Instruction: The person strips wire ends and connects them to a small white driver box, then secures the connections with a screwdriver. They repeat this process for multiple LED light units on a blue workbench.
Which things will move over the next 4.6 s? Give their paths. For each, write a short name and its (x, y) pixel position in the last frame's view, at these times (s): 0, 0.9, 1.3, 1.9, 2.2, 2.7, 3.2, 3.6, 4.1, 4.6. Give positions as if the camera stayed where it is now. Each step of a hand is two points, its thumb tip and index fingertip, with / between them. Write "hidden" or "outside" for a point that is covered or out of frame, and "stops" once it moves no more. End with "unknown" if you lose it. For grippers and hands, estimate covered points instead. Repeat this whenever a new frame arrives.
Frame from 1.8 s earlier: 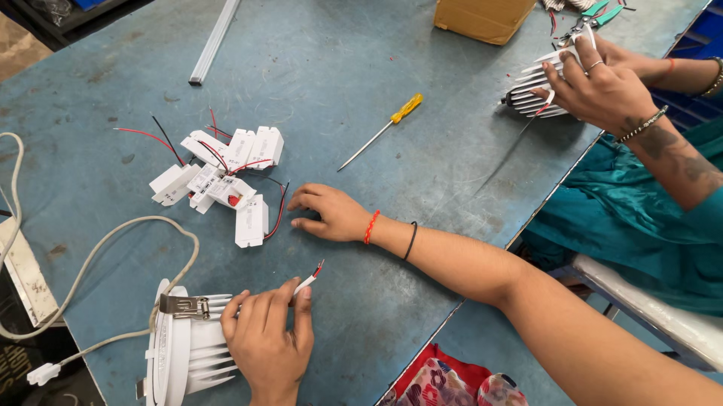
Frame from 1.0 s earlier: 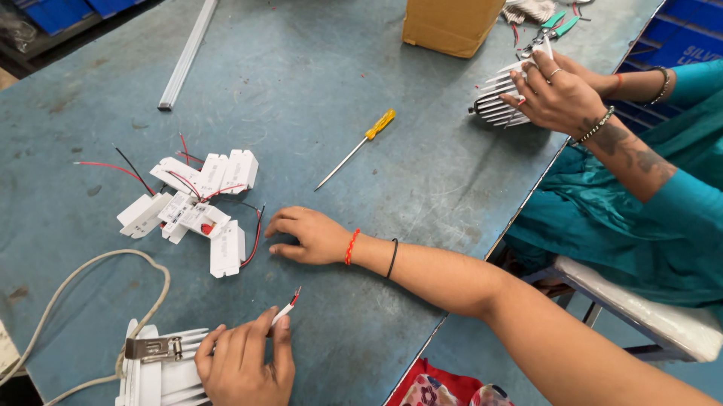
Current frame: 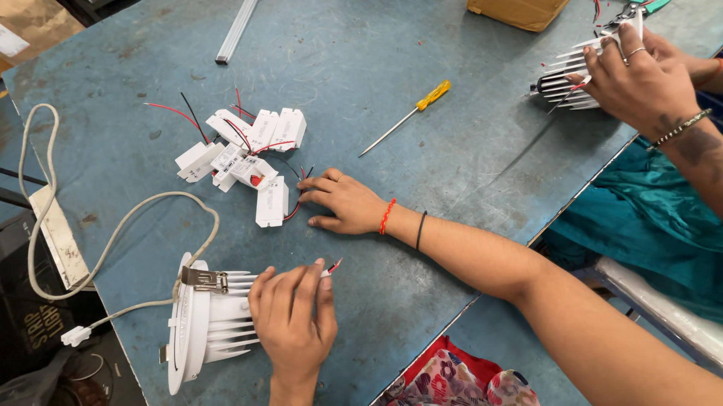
white finned LED downlight with lead: (215, 320) (211, 315) (205, 308) (204, 305) (201, 307) (203, 308) (207, 312) (206, 313) (211, 312) (212, 304)
left hand: (324, 277)/(317, 264) (326, 276)/(321, 265) (321, 270)/(319, 260) (321, 271)/(317, 263) (319, 269)/(316, 269) (314, 276)/(311, 279) (318, 278)/(312, 278) (317, 276)/(313, 278) (323, 274)/(316, 277) (322, 272)/(316, 272)
right hand: (312, 225)/(302, 202) (323, 209)/(319, 202) (338, 251)/(318, 243) (337, 265)/(338, 261) (331, 259)/(332, 260) (353, 204)/(348, 209) (345, 252)/(337, 251) (344, 249)/(336, 251) (337, 265)/(336, 264) (332, 270)/(330, 267)

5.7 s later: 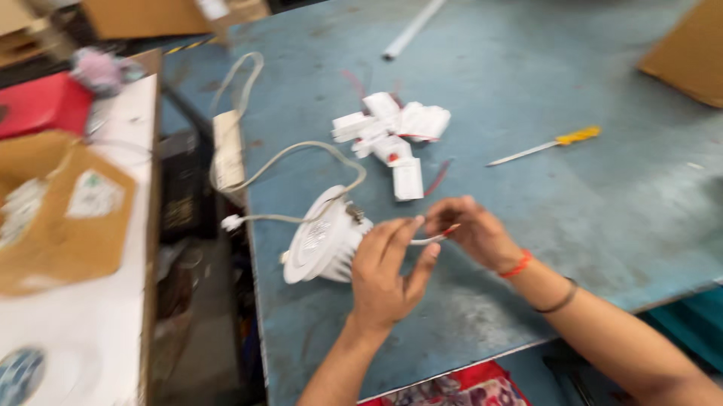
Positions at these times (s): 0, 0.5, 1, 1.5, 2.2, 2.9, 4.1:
grey cord with white connector: (271, 161) (271, 161) (275, 136) (338, 151) (275, 150) (254, 140) (254, 140)
left hand: (425, 241)/(411, 217) (232, 187)/(208, 192) (236, 189)/(223, 185) (360, 106)/(368, 82) (261, 95)/(249, 76) (298, 171)/(300, 144) (446, 229)/(441, 221)
right hand: (467, 197)/(430, 215) (506, 159)/(506, 147) (480, 168)/(476, 167) (472, 176)/(465, 177) (475, 181)/(469, 182) (471, 181)/(465, 183) (465, 177)/(458, 180)

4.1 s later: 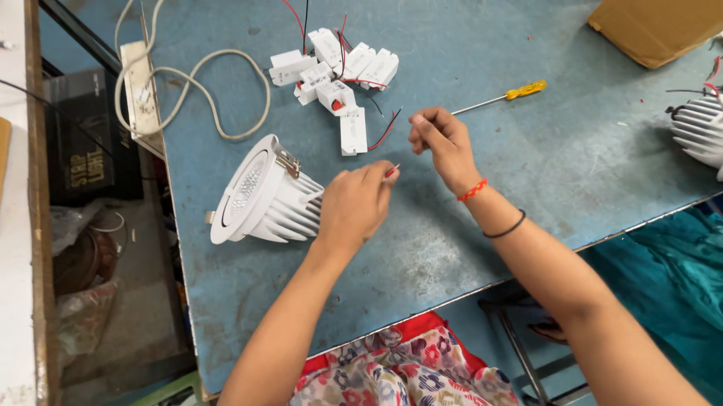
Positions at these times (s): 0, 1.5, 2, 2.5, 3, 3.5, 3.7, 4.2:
white finned LED downlight with lead: (267, 196) (287, 153) (303, 152) (285, 149) (302, 148) (299, 147) (293, 150) (299, 148)
left hand: (399, 170)/(394, 162) (372, 153)/(373, 154) (384, 165)/(386, 165) (382, 166)/(377, 163) (382, 168)/(384, 173) (382, 170)/(381, 171) stops
right hand: (422, 119)/(415, 123) (405, 158)/(409, 143) (397, 164)/(402, 156) (404, 166)/(399, 168) (390, 172)/(393, 162) (394, 169)/(398, 168) (396, 170)/(395, 175) (387, 169)/(391, 162)

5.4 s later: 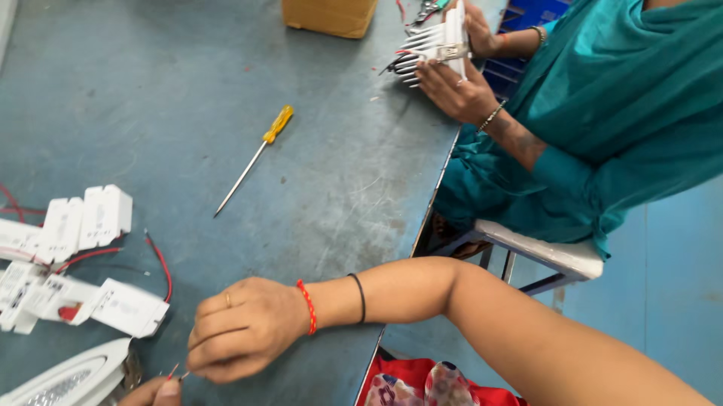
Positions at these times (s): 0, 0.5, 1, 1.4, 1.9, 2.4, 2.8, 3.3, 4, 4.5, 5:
white finned LED downlight with lead: hidden hidden (70, 398) outside outside outside outside outside outside outside outside
right hand: (202, 371)/(196, 362) (191, 369)/(196, 370) (193, 380)/(188, 370) (198, 368)/(198, 364) (179, 397)/(170, 388) (193, 381)/(197, 369) (196, 362)/(202, 364) (209, 329)/(186, 331) (193, 381)/(188, 379) (200, 371)/(184, 363) (223, 349)/(221, 351)

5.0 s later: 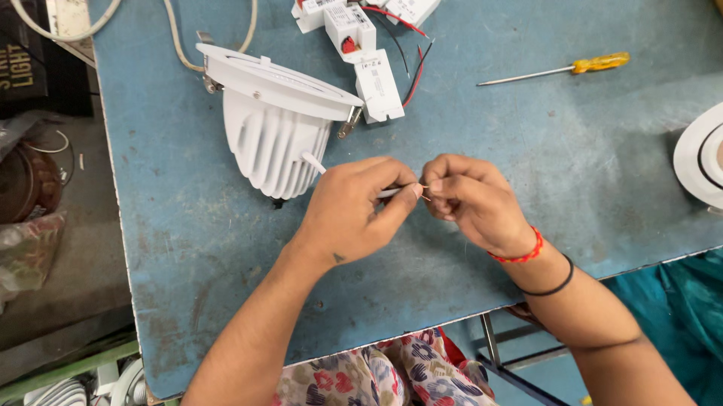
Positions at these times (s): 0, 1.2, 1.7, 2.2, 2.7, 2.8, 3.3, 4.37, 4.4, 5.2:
white finned LED downlight with lead: (277, 118) (287, 121) (281, 120) (281, 118) (277, 123) (276, 122) (276, 121) (275, 118) (275, 118) (291, 125)
right hand: (449, 190)/(448, 191) (437, 183)/(448, 183) (461, 180)/(464, 173) (445, 185)/(436, 186) (434, 188)/(429, 184) (437, 186)/(430, 185) (450, 187)/(442, 177) (421, 196)/(431, 183) (421, 200)/(430, 185) (447, 149)/(443, 149)

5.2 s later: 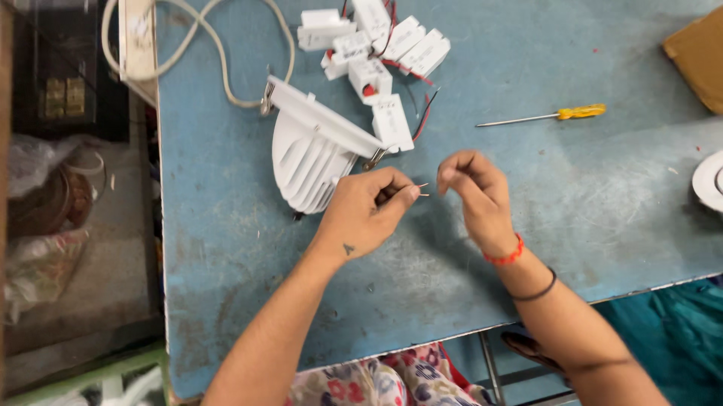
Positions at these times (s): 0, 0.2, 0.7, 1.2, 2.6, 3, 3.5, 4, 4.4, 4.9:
white finned LED downlight with lead: (317, 144) (325, 146) (318, 139) (305, 122) (331, 155) (337, 158) (333, 149) (309, 147) (300, 150) (297, 150)
white LED driver box: (392, 124) (392, 124) (387, 116) (399, 130) (425, 199) stops
left hand: (415, 193)/(411, 195) (415, 192)/(412, 198) (393, 187)/(390, 189) (346, 184)/(343, 184) (412, 212)/(409, 220) (421, 217)/(421, 221) (426, 210)/(428, 201) (418, 202)/(423, 192) (412, 208)/(426, 191) (419, 194)/(412, 190)
right hand: (445, 173)/(441, 174) (421, 138)/(435, 122) (397, 156)/(410, 119) (416, 155)/(429, 123) (437, 179)/(438, 170) (436, 176)/(436, 172) (464, 165)/(460, 159) (439, 205)/(438, 194) (448, 193)/(436, 184) (437, 199)/(436, 190)

